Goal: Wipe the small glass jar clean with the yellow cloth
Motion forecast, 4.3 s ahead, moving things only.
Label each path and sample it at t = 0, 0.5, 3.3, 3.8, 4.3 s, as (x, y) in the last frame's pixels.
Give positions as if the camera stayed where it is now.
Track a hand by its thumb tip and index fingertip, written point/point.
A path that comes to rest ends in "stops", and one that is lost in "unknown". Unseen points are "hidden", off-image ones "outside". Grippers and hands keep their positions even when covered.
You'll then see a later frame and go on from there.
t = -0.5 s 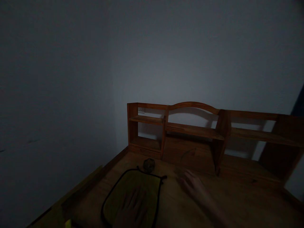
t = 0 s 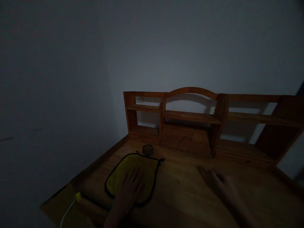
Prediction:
yellow cloth with black trim: (133, 177) (133, 177) (191, 189) (189, 185) (190, 182)
small glass jar: (148, 150) (148, 150) (178, 157) (175, 158) (178, 158)
left hand: (142, 185)/(147, 176) (141, 184)/(145, 174) (176, 153)/(178, 155) (173, 154)/(175, 155) (178, 156)/(176, 153)

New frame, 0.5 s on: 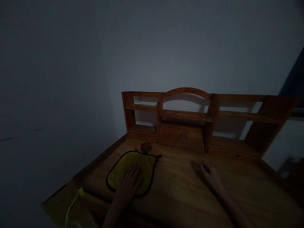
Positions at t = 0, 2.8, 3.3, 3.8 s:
yellow cloth with black trim: (133, 172) (186, 183) (184, 179) (185, 177)
small glass jar: (146, 148) (174, 155) (171, 156) (174, 155)
left hand: (140, 180)/(143, 170) (172, 151)/(174, 153) (169, 151)/(172, 152) (174, 153)/(172, 151)

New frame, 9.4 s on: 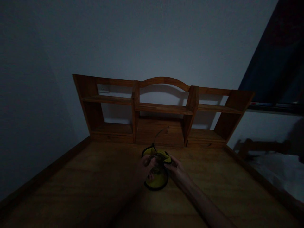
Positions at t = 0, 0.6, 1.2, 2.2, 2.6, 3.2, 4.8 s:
yellow cloth with black trim: (157, 170) (157, 170) (157, 170) (158, 170) (157, 168) (157, 169) (159, 163)
small glass jar: (157, 163) (157, 166) (156, 163) (152, 163) (151, 164) (155, 165) (154, 159)
left hand: (155, 158)/(154, 160) (161, 169)/(158, 159) (157, 165)/(156, 156) (156, 164)/(156, 157) (152, 162)/(152, 157) (158, 160)/(155, 158) (153, 155)/(153, 155)

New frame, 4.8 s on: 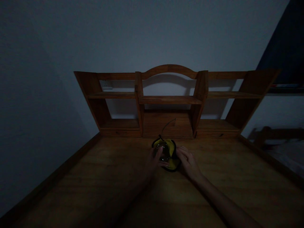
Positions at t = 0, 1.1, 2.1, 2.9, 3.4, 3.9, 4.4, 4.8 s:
yellow cloth with black trim: (169, 155) (170, 162) (170, 162) (165, 163) stops
small glass jar: (163, 152) (166, 158) (167, 161) (164, 153) (165, 154) (165, 155) (166, 156) (166, 158)
left hand: (162, 148)/(161, 148) (165, 150)/(166, 151) (167, 153)/(167, 154) (160, 148)/(162, 148) unknown
right hand: (178, 151)/(172, 152) (178, 151)/(176, 142) (174, 152)/(170, 149) (173, 158)/(171, 145) (175, 152)/(172, 147) (176, 151)/(172, 146) (175, 153)/(172, 146) (172, 157)/(171, 147)

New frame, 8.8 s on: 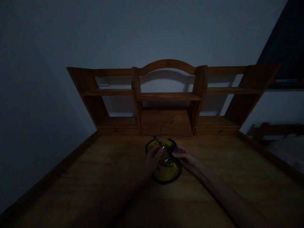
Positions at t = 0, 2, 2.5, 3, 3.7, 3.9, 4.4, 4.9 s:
small glass jar: (165, 156) hidden hidden (159, 152) (163, 155) (164, 156) (162, 153) (159, 151)
right hand: (173, 155)/(169, 145) (164, 162)/(162, 146) (163, 165)/(164, 147) (163, 165)/(164, 146) (170, 153)/(167, 149) (170, 153)/(165, 146) (169, 155)/(167, 147) (167, 157)/(166, 145)

